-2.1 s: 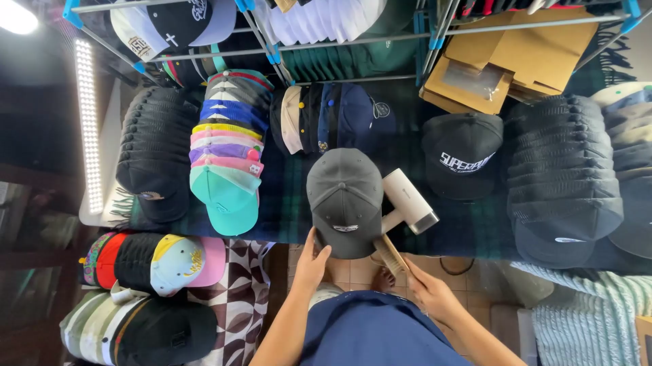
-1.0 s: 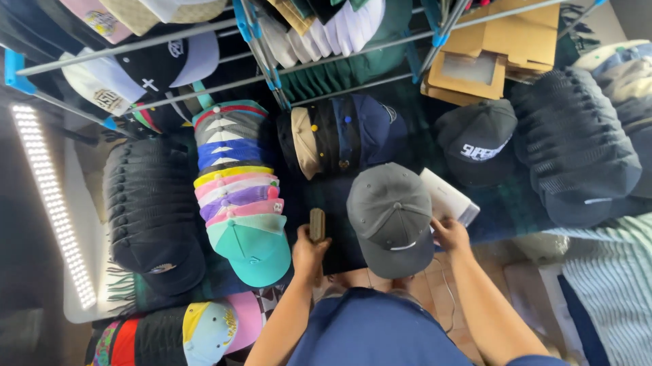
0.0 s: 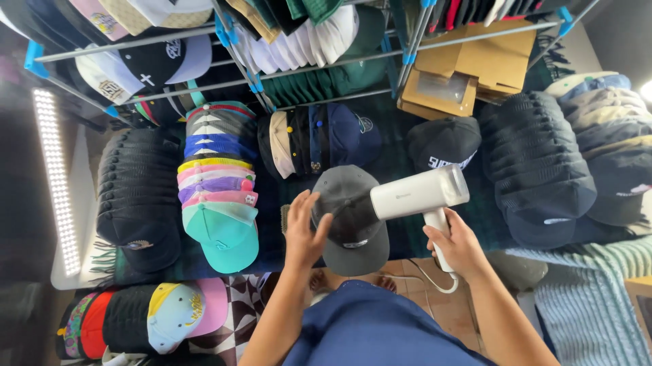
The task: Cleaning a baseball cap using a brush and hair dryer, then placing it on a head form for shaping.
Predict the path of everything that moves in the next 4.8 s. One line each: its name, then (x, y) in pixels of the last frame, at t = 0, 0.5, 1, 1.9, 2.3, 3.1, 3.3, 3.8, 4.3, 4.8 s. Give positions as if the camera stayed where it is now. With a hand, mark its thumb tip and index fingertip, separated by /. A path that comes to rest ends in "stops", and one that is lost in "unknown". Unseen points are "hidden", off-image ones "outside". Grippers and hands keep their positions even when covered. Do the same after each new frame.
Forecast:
white hair dryer: (420, 195) (429, 200) (433, 206) (429, 204) (427, 202) (424, 198) (425, 197) (415, 195) (394, 182) (375, 170)
left hand: (329, 215)/(316, 194) (352, 218)/(339, 194) (351, 216)/(339, 192) (354, 216)/(341, 191) (354, 215)/(342, 192) (354, 215)/(341, 192) (354, 215)/(341, 192) (353, 215)/(340, 193) (348, 218)/(335, 194) (333, 232)/(309, 209)
right hand: (427, 230)/(434, 213) (436, 231)/(434, 228) (437, 236)/(435, 231) (433, 234)/(432, 229) (435, 234)/(437, 227) (434, 235)/(440, 219) (434, 233)/(436, 224) (426, 232)/(429, 207) (409, 220)/(418, 197) (393, 207)/(398, 178)

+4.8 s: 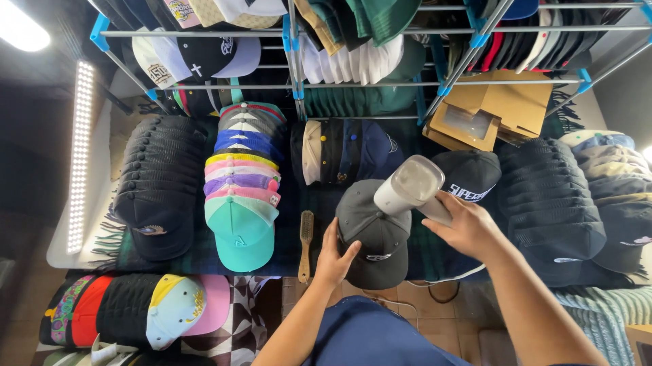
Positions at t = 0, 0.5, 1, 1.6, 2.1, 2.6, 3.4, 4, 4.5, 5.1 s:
white hair dryer: (410, 187) (372, 164) (325, 180) (299, 191) (307, 164) (366, 137) (432, 165) (445, 192) (456, 220) (450, 245)
left hand: (360, 242)/(335, 217) (349, 257)/(337, 236) (344, 259)/(341, 243) (333, 259)/(337, 246) (330, 256)/(333, 244) (336, 253)/(343, 244) (346, 257)/(343, 258) (355, 250)/(350, 256) (351, 251)/(348, 259) (349, 250)/(347, 252)
right hand: (427, 224)/(434, 197) (396, 191)/(398, 164) (351, 195)/(353, 177) (316, 194)/(313, 181) (321, 165)/(327, 154) (382, 138)/(393, 127) (449, 181)/(447, 175) (464, 208)/(456, 205) (473, 241)/(467, 238) (452, 271)/(459, 268)

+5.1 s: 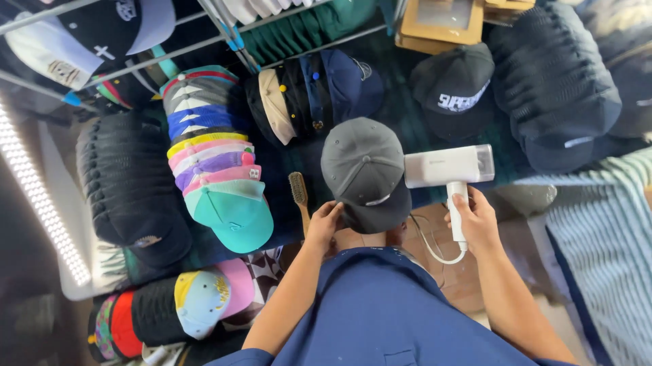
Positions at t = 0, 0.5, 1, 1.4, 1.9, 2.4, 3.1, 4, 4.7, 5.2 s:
white hair dryer: (449, 167) (447, 203) (440, 205) (460, 209) (378, 212) (286, 187) (288, 147) (286, 175) (296, 200) (318, 212)
left hand: (346, 202)/(346, 203) (347, 211)/(344, 210) (347, 211)/(348, 215) (343, 212)/(346, 214) (353, 258)/(325, 193) (301, 205)/(308, 207) (292, 169)/(291, 166) (296, 190)/(297, 193) (314, 213)/(313, 208) (339, 225)/(321, 211)
right hand: (456, 194)/(463, 187) (441, 232)/(451, 228) (432, 234)/(449, 230) (441, 238)/(449, 233) (370, 257)/(383, 231) (356, 161)/(348, 151) (356, 144)/(349, 121) (354, 151)/(341, 128) stops

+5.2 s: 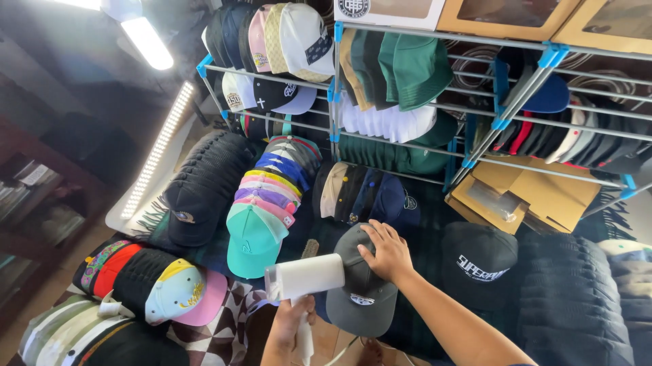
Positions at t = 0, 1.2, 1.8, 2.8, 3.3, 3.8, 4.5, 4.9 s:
white hair dryer: (305, 278) (319, 323) (327, 323) (345, 307) (347, 342) (313, 297) (369, 348) (418, 327)
left hand: (312, 297)/(308, 280) (339, 337)/(327, 322) (352, 329)/(350, 336) (371, 320)/(369, 330) (374, 350)/(366, 348) (338, 312)/(324, 313) outside/(389, 354) (428, 354)/(394, 323)
right hand: (361, 247)/(363, 226) (353, 253)/(339, 238) (353, 253)/(341, 241) (354, 249)/(341, 240) stops

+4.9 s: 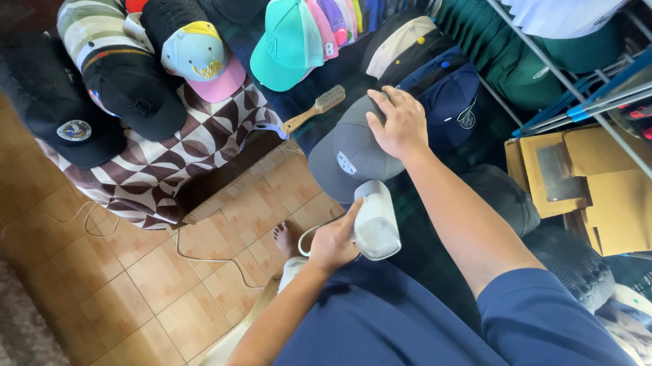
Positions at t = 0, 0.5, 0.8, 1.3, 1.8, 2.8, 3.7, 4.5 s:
white hair dryer: (375, 220) (301, 179) (298, 132) (292, 157) (321, 201) (357, 221) (312, 203) (308, 103)
left hand: (367, 243)/(358, 202) (312, 200)/(297, 189) (309, 162)/(305, 167) (303, 183)/(298, 184) (324, 231)/(310, 206) (352, 238)/(339, 203) (316, 224)/(294, 187) (303, 143)/(310, 81)
right hand: (369, 111)/(369, 93) (370, 112)/(370, 94) (371, 111)/(371, 94) (369, 113)/(370, 94) (368, 113)/(369, 94) (367, 112)/(369, 91) (368, 114)/(372, 92) (346, 169)/(361, 155)

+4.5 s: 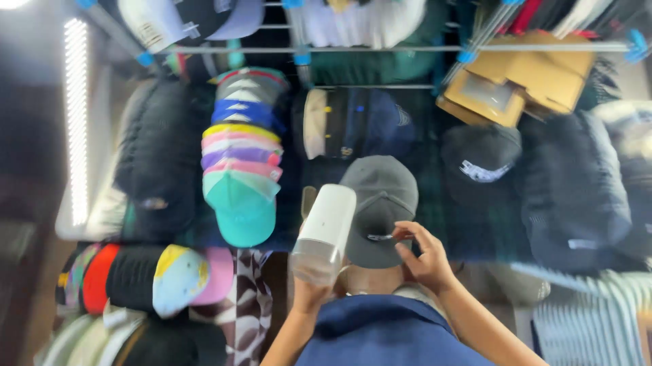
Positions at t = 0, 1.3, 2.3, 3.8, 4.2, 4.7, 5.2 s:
white hair dryer: (324, 233) (455, 192) (437, 140) (464, 188) (445, 248) (442, 248) (436, 262)
left hand: (352, 262)/(308, 218) (370, 186)/(358, 171) (370, 188)/(359, 171) (362, 215)/(344, 170) (360, 215)/(342, 169) (357, 235)/(342, 219) (348, 228)/(354, 235)
right hand: (397, 244)/(396, 224) (450, 211)/(449, 204) (446, 158)/(445, 153) (453, 206)/(456, 221) (428, 259)/(429, 262) (423, 262)/(426, 266) (413, 271)/(417, 287)

